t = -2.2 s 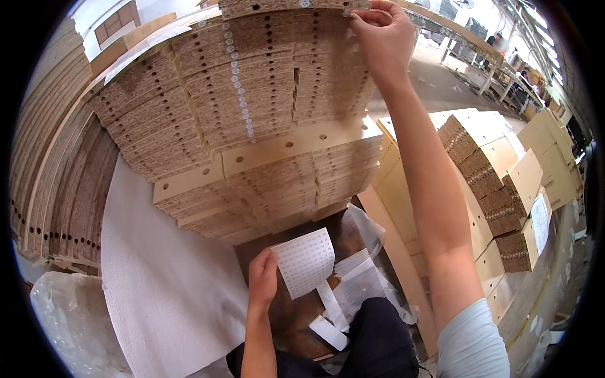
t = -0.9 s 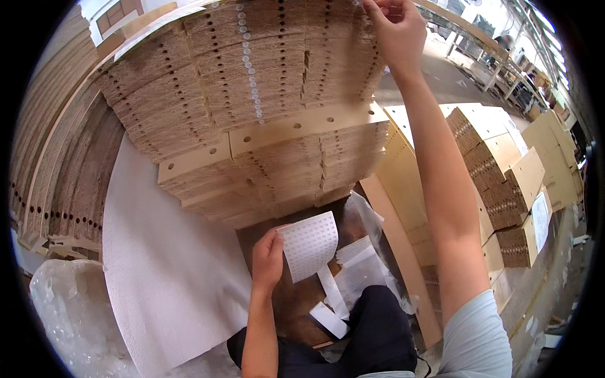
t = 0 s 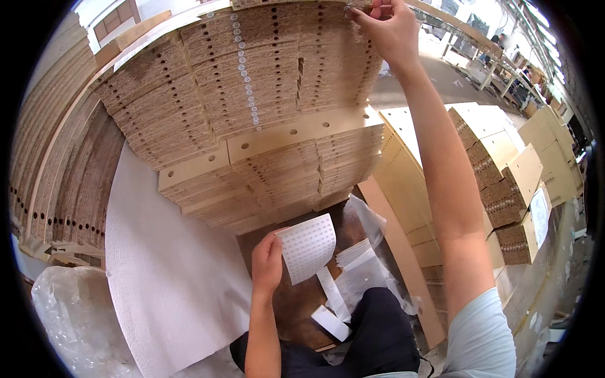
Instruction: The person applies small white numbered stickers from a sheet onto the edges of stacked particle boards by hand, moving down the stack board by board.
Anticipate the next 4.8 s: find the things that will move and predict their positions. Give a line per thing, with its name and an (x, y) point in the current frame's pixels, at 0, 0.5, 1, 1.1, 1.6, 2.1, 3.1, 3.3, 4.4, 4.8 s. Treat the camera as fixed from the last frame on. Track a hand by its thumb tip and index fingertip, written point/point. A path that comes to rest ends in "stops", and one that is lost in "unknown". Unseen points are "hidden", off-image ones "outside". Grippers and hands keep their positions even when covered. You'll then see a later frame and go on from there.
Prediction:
white sheet of numbered stickers: (307, 248) (309, 248) (317, 267) (318, 269) (308, 270) (304, 272) (307, 262) stops
left hand: (279, 239)/(286, 232) (276, 235)/(281, 232) (307, 248)/(300, 242) (307, 252)/(301, 249) (296, 250)/(293, 250) (293, 250)/(290, 250) (284, 239)/(282, 242) (283, 238)/(279, 240) (282, 236)/(281, 239) (287, 236)/(285, 238)
right hand: (361, 17)/(375, 13) (326, 217)/(330, 197) (327, 246)/(338, 247) (328, 248)/(339, 250) (323, 239)/(324, 228) (326, 241)/(324, 230) (351, 124)/(350, 117) (360, 33)/(357, 30) (347, 28)/(349, 27) (352, 26)/(355, 26)

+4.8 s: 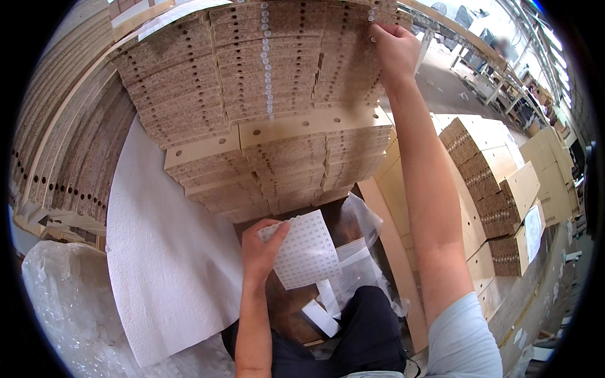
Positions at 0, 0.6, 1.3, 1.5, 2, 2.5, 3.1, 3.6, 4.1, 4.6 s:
right hand: (370, 28)/(372, 28) (369, 30)/(370, 29) (373, 29)/(375, 31) (372, 28)/(374, 30) (375, 28)/(376, 29) (371, 27)/(373, 29) (370, 31)/(372, 28) (371, 36)/(371, 26) (373, 32)/(387, 27) (368, 32)/(387, 38)

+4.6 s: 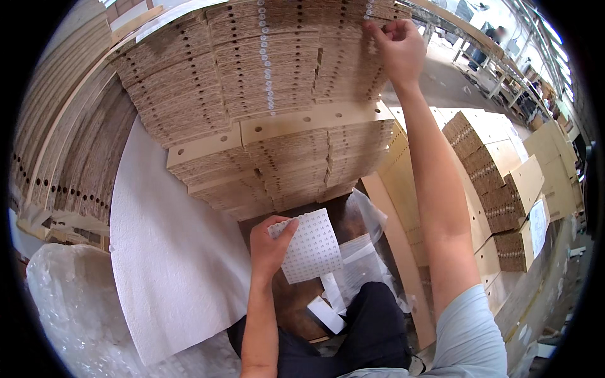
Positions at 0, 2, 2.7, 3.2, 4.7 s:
left hand: (296, 222)/(292, 225) (286, 227)/(285, 222) (284, 226)/(285, 224) (288, 227)/(287, 225) (292, 227)/(290, 223)
right hand: (367, 26)/(386, 31) (303, 229)/(299, 218) (366, 55)/(365, 53) (365, 39)/(366, 39) (368, 47)/(379, 49)

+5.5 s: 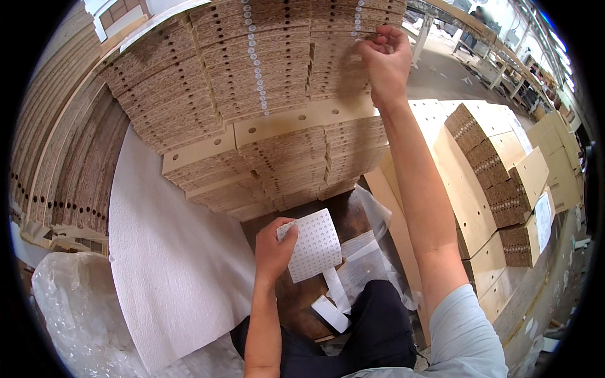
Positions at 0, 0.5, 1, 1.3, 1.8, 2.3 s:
white sheet of numbered stickers: (312, 245) (313, 245) (311, 242) (308, 253) (307, 249) (306, 230)
left hand: (295, 227)/(294, 224) (296, 227)/(294, 224) (293, 226)/(291, 221) (288, 227)/(287, 220) (286, 224)/(294, 217) (272, 220)/(267, 214)
right hand: (356, 43)/(377, 30) (355, 41)/(376, 32) (358, 49)/(374, 48) (302, 223)/(293, 207) (305, 226)/(295, 216) (338, 140)/(333, 133)

